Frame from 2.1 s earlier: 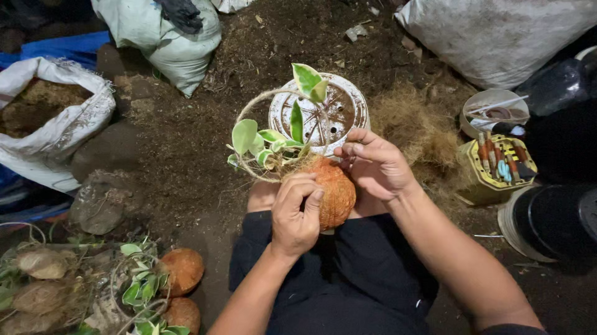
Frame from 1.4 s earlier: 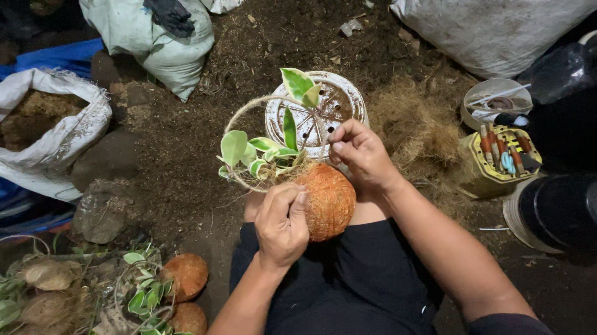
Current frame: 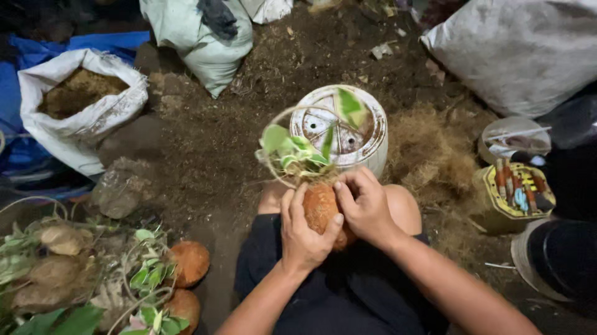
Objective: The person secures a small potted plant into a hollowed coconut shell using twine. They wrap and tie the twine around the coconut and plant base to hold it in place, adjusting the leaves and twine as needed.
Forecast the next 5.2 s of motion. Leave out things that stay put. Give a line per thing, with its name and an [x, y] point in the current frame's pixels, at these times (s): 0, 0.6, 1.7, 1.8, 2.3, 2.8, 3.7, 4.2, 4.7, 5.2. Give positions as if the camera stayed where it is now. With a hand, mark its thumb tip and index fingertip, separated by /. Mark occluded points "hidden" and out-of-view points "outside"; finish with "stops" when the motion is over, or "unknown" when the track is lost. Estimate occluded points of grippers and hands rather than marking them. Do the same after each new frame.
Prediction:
orange coconut planter with variegated plant and twine loop: [323, 207] [331, 203] [338, 204] [338, 204] [338, 203] [339, 202] [340, 209] [340, 216] stops
left hand: [339, 217]/[302, 185] [334, 190]/[333, 181] [338, 177]/[345, 170] [335, 177]/[341, 170] [326, 172]/[336, 162] [329, 172]/[337, 162] [329, 175]/[341, 166] [338, 181]/[342, 177] [337, 182]/[340, 179] [333, 182]/[342, 177]
right hand: [338, 185]/[339, 185] [343, 182]/[344, 182] [366, 164]/[369, 146] [364, 164]/[367, 146] [364, 166]/[362, 159] [372, 180]/[370, 178] [365, 183]/[365, 170] [362, 191]/[359, 184] [360, 174]/[358, 169] [354, 178]/[353, 169]

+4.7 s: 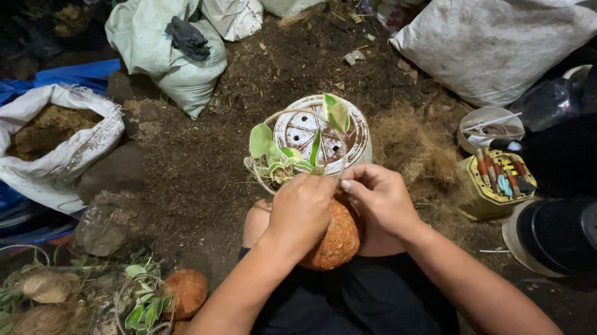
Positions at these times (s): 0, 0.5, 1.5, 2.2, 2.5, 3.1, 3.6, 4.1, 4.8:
left hand: [322, 195]/[326, 192] [318, 196]/[327, 189] [318, 196]/[328, 190] [314, 199]/[328, 189] [314, 199]/[326, 189] [315, 200]/[327, 187] [317, 197]/[330, 185] [322, 198]/[338, 180] [318, 198]/[330, 182]
right hand: [345, 184]/[341, 179] [339, 189]/[337, 180] [339, 192]/[333, 187] [345, 177]/[342, 178] [341, 177]/[343, 177] [345, 192]/[332, 184] [340, 182]/[333, 187] [336, 179]/[329, 184] [335, 185]/[330, 191]

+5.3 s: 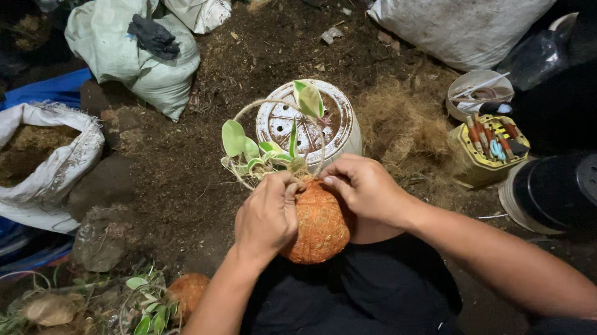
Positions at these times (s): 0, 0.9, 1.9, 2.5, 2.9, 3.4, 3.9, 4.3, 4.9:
orange coconut planter with variegated plant and twine loop: [314, 217] [315, 218] [315, 216] [315, 217] [321, 220] [324, 226] [318, 217] stops
left hand: [293, 184]/[290, 180] [291, 186]/[292, 183] [292, 184]/[293, 182] [292, 181]/[293, 179] [315, 200]/[311, 194] [324, 196]/[333, 180] [315, 183]/[319, 172] [311, 182]/[310, 173] [310, 177]/[307, 171]
right hand: [329, 182]/[324, 177] [355, 175]/[346, 178] [352, 185]/[350, 195] [330, 175]/[330, 177] [319, 204]/[313, 189] [345, 209]/[342, 203] [355, 205]/[354, 194] [354, 188]/[352, 186] [343, 169]/[341, 170]

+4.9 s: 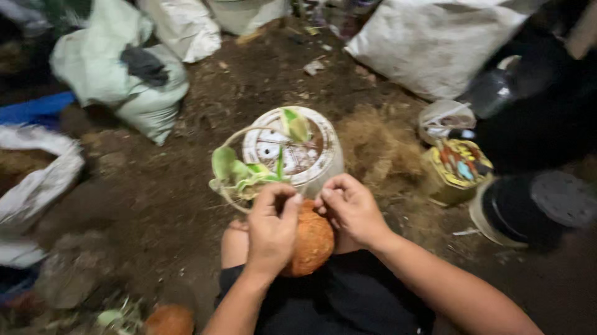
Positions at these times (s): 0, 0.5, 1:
right hand: [328, 191]/[326, 192] [329, 212]/[329, 206] [327, 205]/[323, 206]

